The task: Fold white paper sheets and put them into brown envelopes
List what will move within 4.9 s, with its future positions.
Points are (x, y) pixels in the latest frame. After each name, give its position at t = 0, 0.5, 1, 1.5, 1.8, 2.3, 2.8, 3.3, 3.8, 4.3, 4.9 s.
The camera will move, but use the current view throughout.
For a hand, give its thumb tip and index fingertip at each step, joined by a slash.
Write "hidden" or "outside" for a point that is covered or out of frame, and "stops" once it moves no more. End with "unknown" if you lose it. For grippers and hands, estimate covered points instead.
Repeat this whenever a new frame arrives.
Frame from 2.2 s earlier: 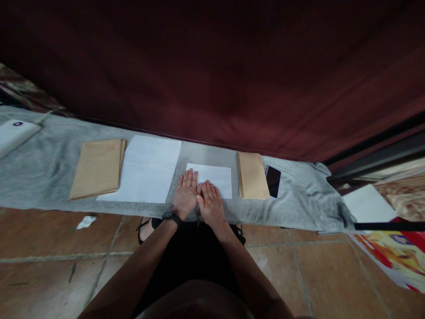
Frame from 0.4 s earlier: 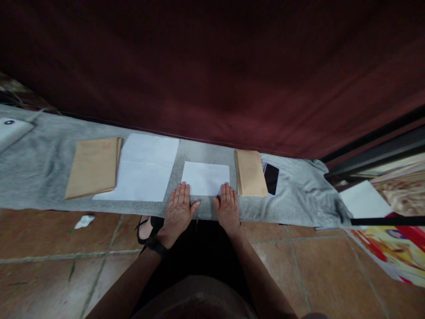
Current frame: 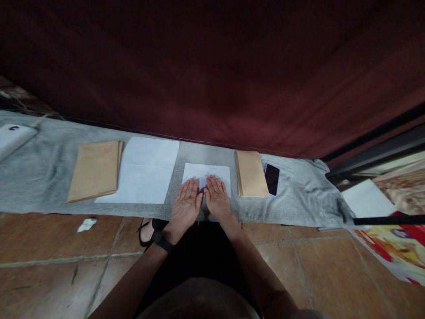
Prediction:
left hand: (200, 195)/(197, 182) (205, 190)/(197, 177) (203, 184)/(199, 173) (209, 179)/(204, 168) (203, 177)/(196, 166) (207, 177)/(201, 167) (208, 179)/(207, 168) (204, 178)/(204, 167) (198, 176)/(195, 164) (204, 197)/(201, 183) (204, 199)/(200, 184)
right hand: (206, 190)/(207, 179) (214, 189)/(220, 178) (215, 185)/(219, 174) (211, 177)/(213, 168) (215, 176)/(224, 167) (217, 177)/(228, 168) (217, 175)/(226, 168) (208, 176)/(212, 167) (216, 178)/(225, 169) (219, 179)/(226, 170) (228, 187)/(227, 186)

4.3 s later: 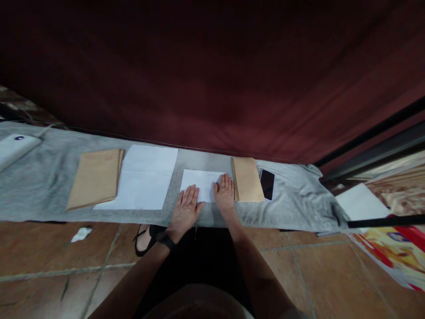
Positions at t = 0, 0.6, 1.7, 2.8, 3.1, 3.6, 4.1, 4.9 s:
folded white paper sheet: (204, 186) (203, 188) (202, 194) stops
left hand: (202, 203)/(199, 189) (202, 204)/(198, 190) (199, 200)/(199, 200) (199, 211)/(198, 199) (200, 208)/(201, 195) (196, 207)/(196, 192) (200, 197)/(199, 184) (193, 193)/(189, 180)
right hand: (216, 185)/(223, 176) (226, 193)/(225, 192) (222, 201)/(221, 199) (222, 205)/(220, 197) (217, 200)/(220, 190) (204, 205)/(209, 193) (209, 195)/(214, 185) (212, 195)/(222, 183)

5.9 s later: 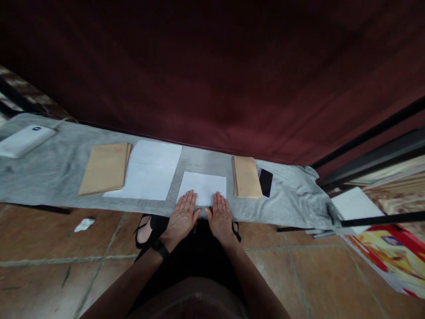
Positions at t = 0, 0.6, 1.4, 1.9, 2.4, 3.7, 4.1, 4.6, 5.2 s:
folded white paper sheet: (203, 189) (203, 190) (203, 189) (203, 189) (204, 189) (203, 189) (203, 190) (203, 189) (208, 181)
left hand: (199, 210)/(197, 195) (202, 199)/(203, 185) (198, 190)/(196, 177) (203, 188)/(205, 177) (198, 185)/(194, 174) (199, 209)/(202, 196) (199, 209)/(197, 194) (197, 210)/(190, 193) (193, 210)/(189, 193)
right hand: (207, 210)/(215, 196) (205, 198)/(207, 187) (210, 189)/(215, 180) (205, 185)/(209, 177) (210, 186)/(219, 177) (206, 200)/(210, 188) (208, 211)/(214, 197) (225, 202)/(228, 194) (229, 187)/(228, 188)

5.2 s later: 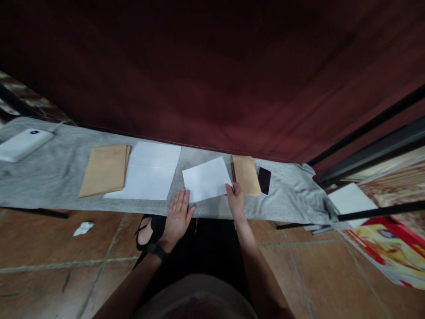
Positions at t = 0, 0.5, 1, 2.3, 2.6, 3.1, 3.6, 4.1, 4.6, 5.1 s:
folded white paper sheet: (207, 180) (210, 186) (210, 199) (210, 196) (209, 195) (202, 195) stops
left hand: (194, 209)/(189, 193) (187, 209)/(187, 194) (202, 194)/(206, 189) (197, 196)/(195, 196) (197, 192)/(194, 193) (189, 195)/(187, 197) (214, 194)/(218, 188) (191, 195)/(195, 187) (181, 212)/(192, 205) (187, 205)/(189, 205)
right hand: (228, 185)/(227, 186) (220, 205)/(214, 202) (222, 219)/(212, 212) (229, 214)/(218, 205) (227, 209)/(215, 202) (220, 212)/(208, 203) (217, 213)/(209, 203) (218, 212)/(209, 201) (219, 214)/(209, 206) (218, 206)/(213, 203)

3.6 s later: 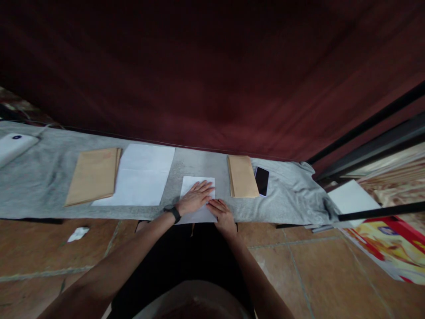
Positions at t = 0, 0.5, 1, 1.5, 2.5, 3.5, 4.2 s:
folded white paper sheet: (197, 198) (197, 198) (197, 199) (197, 197) (196, 200) (198, 193) (199, 188)
left hand: (210, 197)/(214, 190) (185, 200)/(190, 190) (175, 217)/(187, 209) (180, 210)/(183, 210) (174, 216)/(189, 206) (183, 200)/(184, 203) (185, 189)/(183, 194)
right hand: (213, 216)/(204, 206) (214, 216)/(204, 204) (215, 218)/(204, 210) (214, 210)/(209, 207) (205, 187)/(206, 176) (215, 202)/(212, 203) (214, 192)/(216, 195)

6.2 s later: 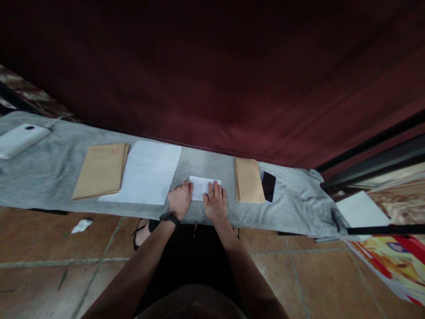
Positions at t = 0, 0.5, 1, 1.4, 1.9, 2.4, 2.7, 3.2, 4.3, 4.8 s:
left hand: (192, 186)/(186, 187) (210, 193)/(209, 186) (208, 198)/(204, 185) (199, 199)/(196, 185) (199, 200)/(196, 185) (206, 208)/(209, 194) (205, 211)/(202, 193) (202, 214)/(205, 197) (203, 213)/(204, 196) (216, 206)/(212, 192)
right hand: (206, 196)/(211, 184) (207, 197)/(210, 185) (208, 196)/(211, 184) (217, 196)/(221, 185) (202, 208)/(207, 195) (210, 210)/(211, 196) (209, 209)/(211, 196) (208, 208)/(208, 196) (213, 192)/(218, 181) (212, 208)/(209, 194)

